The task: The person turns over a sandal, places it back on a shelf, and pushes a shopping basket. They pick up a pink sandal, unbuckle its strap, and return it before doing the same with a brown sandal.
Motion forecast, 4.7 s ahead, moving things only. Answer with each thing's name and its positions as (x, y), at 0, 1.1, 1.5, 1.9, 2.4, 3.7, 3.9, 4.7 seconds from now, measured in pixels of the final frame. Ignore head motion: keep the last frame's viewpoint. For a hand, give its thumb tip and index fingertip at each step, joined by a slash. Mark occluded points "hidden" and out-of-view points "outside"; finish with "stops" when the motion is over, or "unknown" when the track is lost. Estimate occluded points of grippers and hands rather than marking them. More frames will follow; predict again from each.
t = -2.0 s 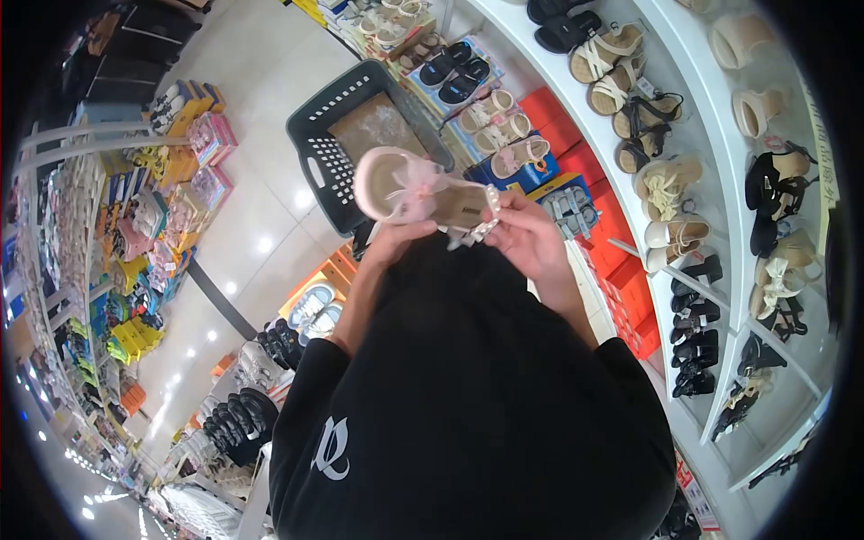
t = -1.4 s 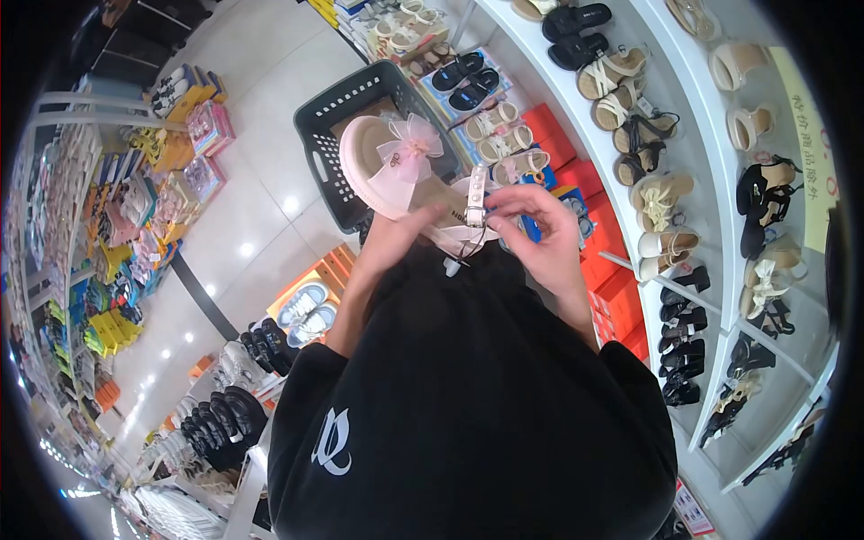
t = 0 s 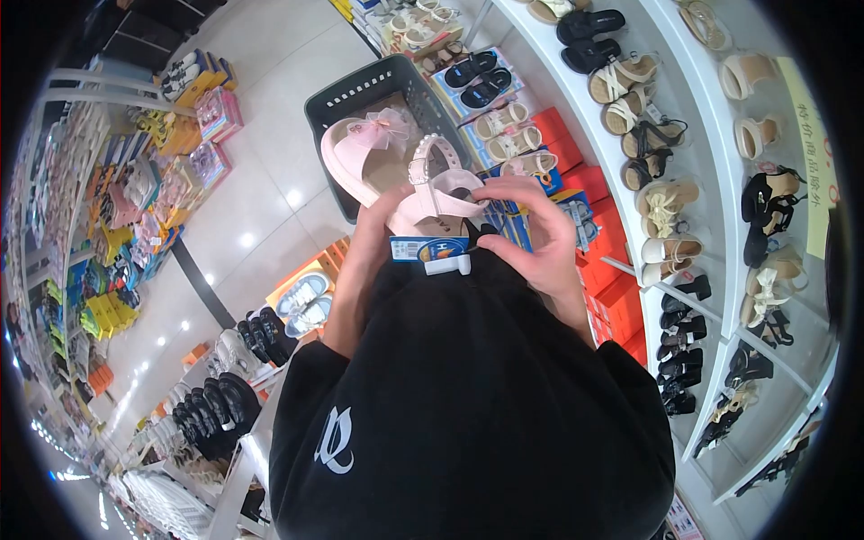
pink sandal with bow and pearl strap: (398, 180) (409, 193) (411, 183) (405, 181) (442, 223) (439, 224) (438, 220) (431, 207)
left hand: (401, 186)/(415, 179) (391, 170)/(430, 161) (403, 191)/(427, 156) (411, 204)/(424, 157) (425, 224)/(458, 213) (421, 234)/(434, 216) (423, 235)/(438, 212) (421, 234)/(435, 203)
right hand: (483, 236)/(487, 194) (494, 227)/(484, 187) (486, 227)/(482, 196) (485, 252)/(489, 202) (485, 235)/(483, 220) (560, 238)/(558, 238) (571, 236)/(558, 240) (565, 219)/(556, 225)

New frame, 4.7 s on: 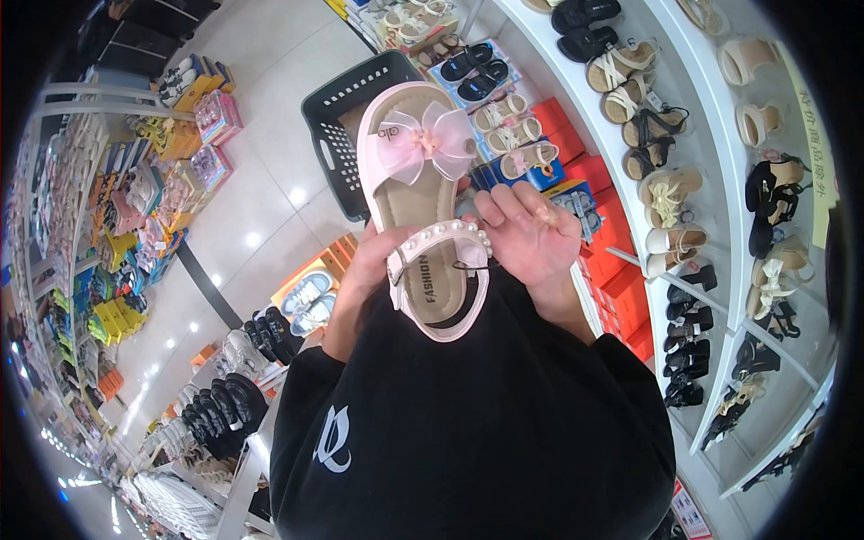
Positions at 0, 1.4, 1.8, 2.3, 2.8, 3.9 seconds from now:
pink sandal with bow and pearl strap: (420, 205) (384, 174) (396, 174) (395, 168) (390, 173) (375, 181)
left hand: (412, 233)/(427, 201) (417, 194)/(407, 182) (420, 200)/(404, 186) (426, 204)/(372, 165) (426, 205)/(405, 182) (394, 225)/(401, 176)
right hand: (557, 214)/(548, 220) (458, 237)/(471, 193) (464, 222)/(472, 196) (454, 239)/(452, 193) (469, 219)/(458, 204) (563, 160)/(537, 159)

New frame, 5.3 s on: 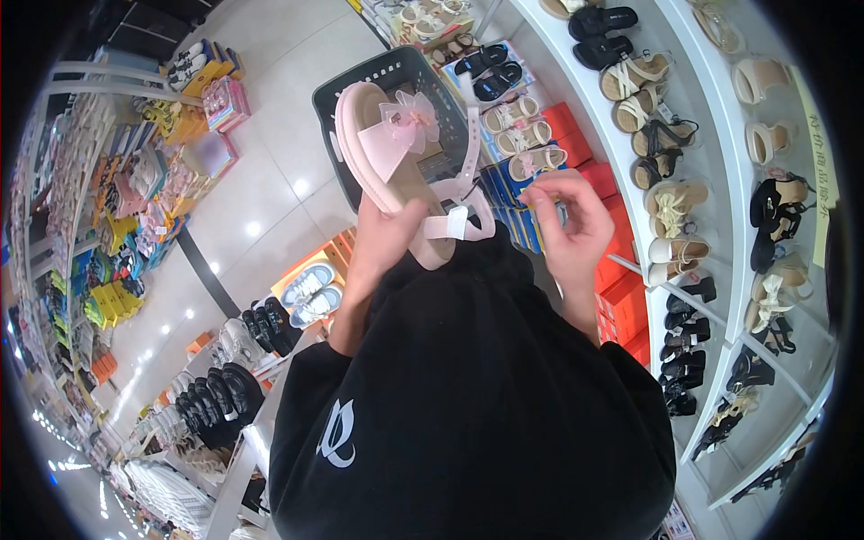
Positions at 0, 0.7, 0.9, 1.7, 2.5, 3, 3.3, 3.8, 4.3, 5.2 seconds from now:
pink sandal with bow and pearl strap: (400, 173) (421, 184) (429, 192) (445, 220) (445, 233) (446, 233) (446, 233) (420, 188) (424, 181) (496, 192)
left hand: (418, 200)/(416, 177) (443, 225)/(443, 196) (446, 218)/(441, 195) (443, 210)/(456, 203) (444, 216)/(461, 221) (442, 217)/(459, 222) (443, 217)/(458, 220) (430, 199)/(428, 184) (441, 207)/(422, 182) (501, 230)/(498, 198)
right hand: (535, 195)/(540, 180) (521, 174)/(509, 154) (516, 186)/(509, 156) (502, 217)/(468, 200) (487, 227)/(455, 210) (489, 229)/(456, 214) (490, 230)/(459, 213) (460, 254)/(467, 229) (472, 236)/(465, 227) (541, 200)/(529, 203)

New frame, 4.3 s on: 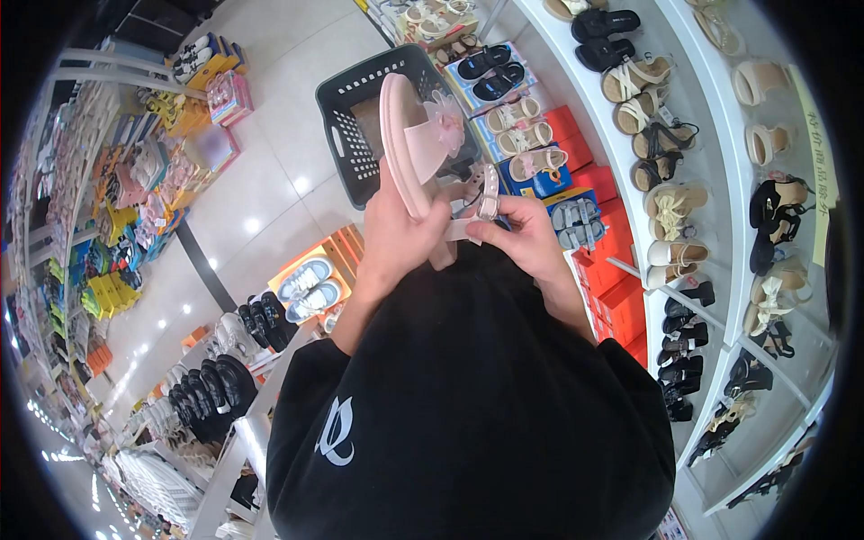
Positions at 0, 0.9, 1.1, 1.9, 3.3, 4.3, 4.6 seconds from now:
pink sandal with bow and pearl strap: (424, 169) (497, 185) (530, 188) (548, 182) stops
dark plastic shopping basket: (394, 124) (394, 124) (394, 124) (400, 123) (365, 98) (330, 36) (322, 24)
left hand: (439, 193)/(422, 168) (500, 223)/(497, 192) (467, 206)/(451, 158) (457, 195)/(447, 180) (389, 158)/(387, 154) (347, 57)/(340, 62) (331, 42)/(329, 46)
right hand: (470, 223)/(463, 215) (540, 193)/(528, 196) (550, 195)/(544, 198) (553, 183)/(553, 187) (423, 138)/(426, 130) (370, 45)/(373, 40) (361, 26)/(362, 25)

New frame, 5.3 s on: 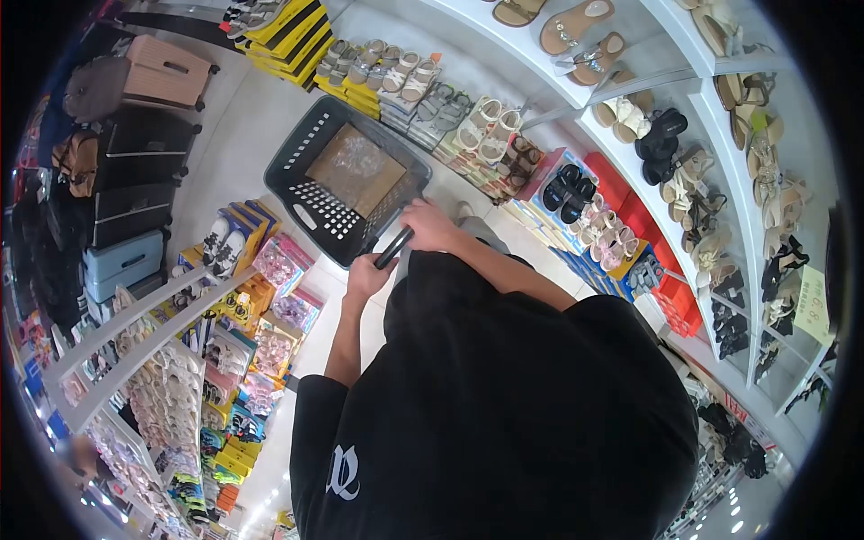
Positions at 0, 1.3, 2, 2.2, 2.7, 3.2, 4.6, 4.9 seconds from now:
dark plastic shopping basket: (348, 178) (342, 184) (344, 178) (346, 169) (343, 150) (339, 153) (323, 184) (323, 184)
cream sandal with bow and pearl strap: (478, 123) (478, 123) (478, 123) (478, 123) (477, 123) (464, 101) (375, 224) (394, 212)
left hand: (397, 260)/(384, 267) (396, 268)/(387, 273) (402, 261)/(393, 266) (417, 235)/(402, 238) (430, 193)/(415, 202) (431, 197)/(415, 208) (341, 207)/(401, 179) (364, 194)/(411, 164)
right hand: (416, 241)/(408, 232) (414, 242)/(408, 234) (420, 229)/(414, 212) (422, 190)/(422, 185) (475, 125)/(480, 122) (464, 98)/(466, 104) (413, 232)/(397, 226) (443, 189)/(435, 194)

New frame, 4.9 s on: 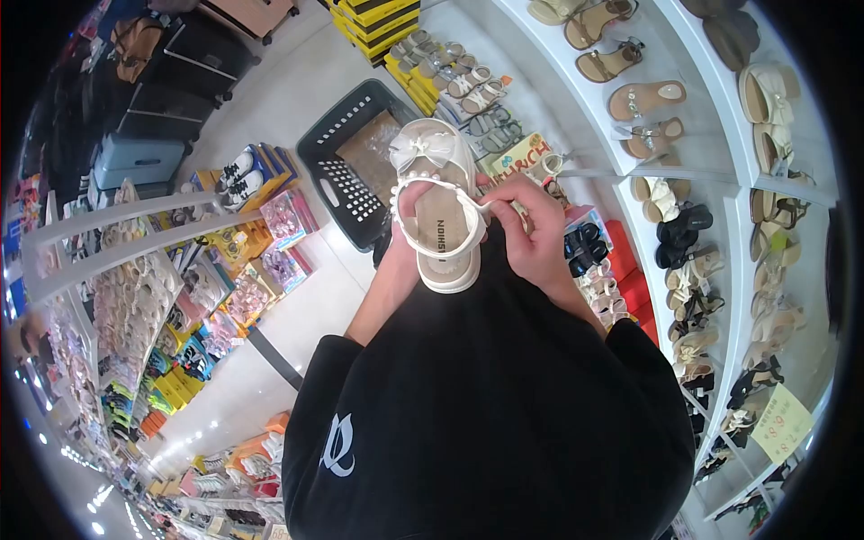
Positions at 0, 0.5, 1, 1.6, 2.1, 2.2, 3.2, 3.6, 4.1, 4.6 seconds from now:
cream sandal with bow and pearl strap: (437, 204) (463, 195) (411, 190) (416, 276) (405, 294) (424, 290) (473, 301) (470, 302) (463, 304) (455, 300)
left hand: (420, 176)/(470, 167) (457, 166)/(497, 175) (448, 199)/(424, 146) (373, 263)/(314, 175) (386, 293)/(280, 233) (427, 269)/(324, 245) (482, 277)/(490, 312) (486, 298)/(501, 331) (484, 320)/(499, 345) (460, 308)/(455, 264)
right hand: (498, 199)/(490, 200) (575, 160)/(568, 158) (555, 222)/(548, 199) (531, 251)/(514, 236) (536, 247)/(534, 232) (545, 254)/(546, 238) (563, 230)/(556, 223) (561, 232)/(548, 229) (527, 225)/(502, 192) (507, 210)/(466, 182)

